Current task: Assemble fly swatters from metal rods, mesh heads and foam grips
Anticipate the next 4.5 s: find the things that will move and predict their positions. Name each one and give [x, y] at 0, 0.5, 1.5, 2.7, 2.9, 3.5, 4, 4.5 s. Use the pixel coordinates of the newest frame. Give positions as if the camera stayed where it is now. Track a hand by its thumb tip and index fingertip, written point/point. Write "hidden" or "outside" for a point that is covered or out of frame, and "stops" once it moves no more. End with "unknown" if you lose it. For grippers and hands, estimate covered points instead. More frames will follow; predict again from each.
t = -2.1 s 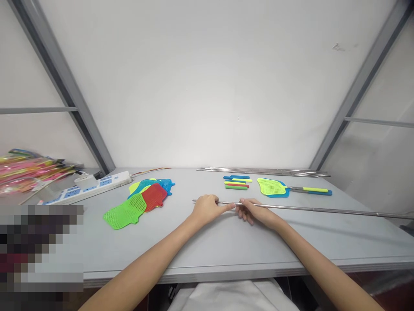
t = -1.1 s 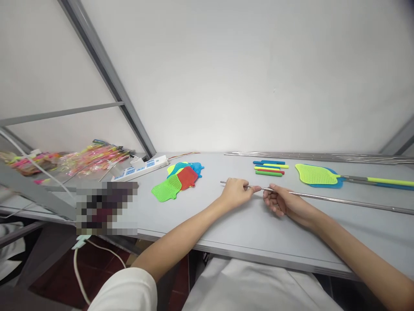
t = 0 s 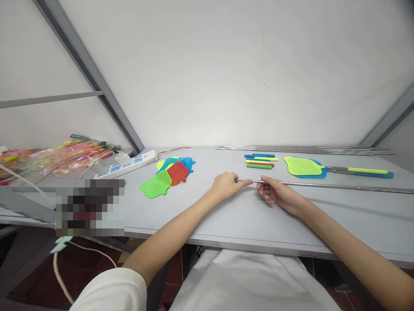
long silver metal rod: [307, 185] [304, 187] [308, 186] [312, 188] [312, 189] [313, 190] [313, 190] [311, 193]
left hand: [251, 183]/[235, 190] [251, 179]/[235, 186] [250, 179]/[241, 186] [249, 184]/[233, 191] [251, 189]/[235, 192] [253, 186]/[246, 190] [255, 183]/[242, 187] [251, 177]/[242, 179]

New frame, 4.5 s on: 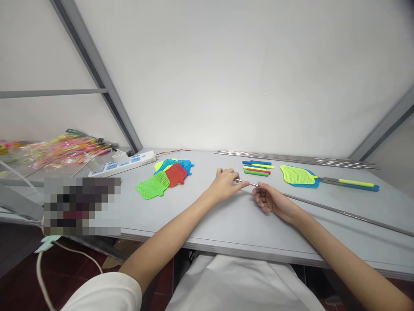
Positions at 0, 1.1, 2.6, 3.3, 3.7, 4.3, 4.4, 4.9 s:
long silver metal rod: [305, 201] [299, 199] [311, 205] [313, 208] [315, 204] stops
left hand: [249, 183]/[240, 185] [226, 161]/[217, 178] [242, 181]/[235, 191] [249, 184]/[243, 194] [249, 184]/[242, 197] [244, 177]/[238, 185] [241, 174]/[235, 180] [236, 177]/[231, 184]
right hand: [261, 184]/[254, 194] [260, 185]/[252, 197] [258, 192]/[257, 207] [255, 195]/[255, 210] [254, 189]/[251, 204] [259, 184]/[254, 196] [261, 182]/[254, 194] [261, 183]/[256, 193]

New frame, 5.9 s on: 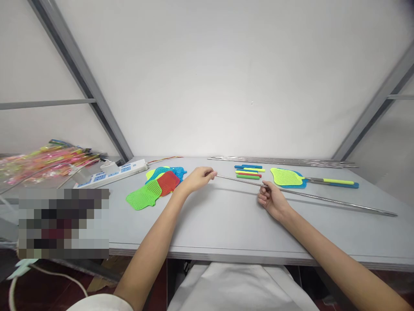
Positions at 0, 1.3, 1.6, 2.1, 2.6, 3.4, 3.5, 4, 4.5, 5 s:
long silver metal rod: [292, 193] [303, 186] [298, 186] [300, 181] [300, 182] [313, 188] [313, 187] [313, 192] [313, 187] [314, 193]
left hand: [216, 173]/[212, 181] [238, 187]/[231, 196] [239, 186]/[232, 195] [241, 189]/[233, 198] [241, 188]/[234, 198] [239, 186]/[233, 196] [239, 187]/[233, 197] [236, 183]/[236, 191] [238, 188]/[239, 192] [236, 192]/[237, 200]
right hand: [264, 181]/[267, 190] [273, 185]/[274, 189] [271, 183]/[273, 189] [269, 182]/[270, 189] [271, 181]/[272, 195] [267, 183]/[259, 201] [267, 183]/[259, 201] [264, 183]/[257, 201] [264, 185]/[257, 199] [263, 187]/[254, 206]

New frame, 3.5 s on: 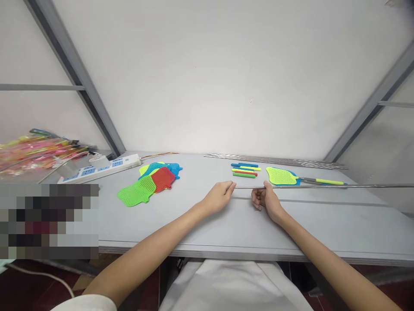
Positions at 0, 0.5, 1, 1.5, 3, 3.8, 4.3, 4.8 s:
long silver metal rod: [307, 187] [308, 191] [308, 186] [309, 192] [301, 183] [302, 177] [301, 181] [296, 185]
left hand: [236, 185]/[229, 195] [233, 181]/[232, 189] [234, 186]/[235, 190] [233, 190]/[233, 198] [237, 192]/[233, 200] [236, 189]/[233, 197] [240, 193]/[238, 198] [249, 206]/[243, 211]
right hand: [263, 182]/[255, 200] [260, 182]/[253, 199] [260, 184]/[253, 197] [259, 186]/[249, 204] [254, 184]/[249, 198] [277, 172]/[273, 182] [291, 176]/[287, 180] [291, 180]/[292, 186]

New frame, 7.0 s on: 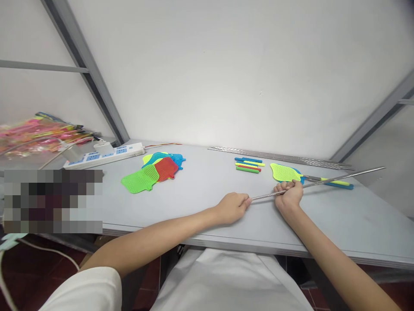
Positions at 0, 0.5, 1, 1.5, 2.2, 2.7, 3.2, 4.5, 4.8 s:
long silver metal rod: [304, 187] [306, 186] [308, 187] [310, 187] [312, 188] [313, 189] [314, 189] [314, 190] [308, 189]
left hand: [251, 200]/[247, 210] [251, 200]/[247, 210] [250, 199]/[246, 209] [250, 199]/[245, 208] [249, 199]/[244, 208] [249, 199]/[245, 208] [249, 198]/[244, 207] [248, 198]/[244, 208] [247, 193]/[243, 202]
right hand: [292, 180]/[293, 190] [292, 181]/[293, 190] [290, 181]/[291, 190] [288, 182]/[288, 192] [287, 183]/[286, 193] [286, 183]/[285, 193] [285, 183]/[284, 193] [282, 184]/[280, 195] [279, 182]/[279, 191]

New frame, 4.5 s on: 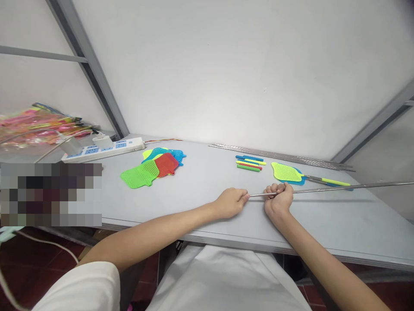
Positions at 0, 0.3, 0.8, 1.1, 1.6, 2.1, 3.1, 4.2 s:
long silver metal rod: [316, 190] [310, 189] [299, 184] [299, 192] [283, 192] [298, 213] [296, 213] [294, 212]
left hand: [249, 196]/[244, 206] [248, 191]/[244, 199] [245, 184]/[241, 186] [249, 183]/[232, 186] [243, 179]/[224, 185] [251, 194]/[229, 195] [248, 195]/[230, 198] [249, 196]/[232, 198]
right hand: [284, 183]/[281, 194] [280, 181]/[280, 190] [262, 175]/[255, 180] [254, 176]/[246, 190] [269, 168]/[259, 176] [257, 194]/[254, 203] [248, 192]/[245, 203] [248, 193]/[251, 201]

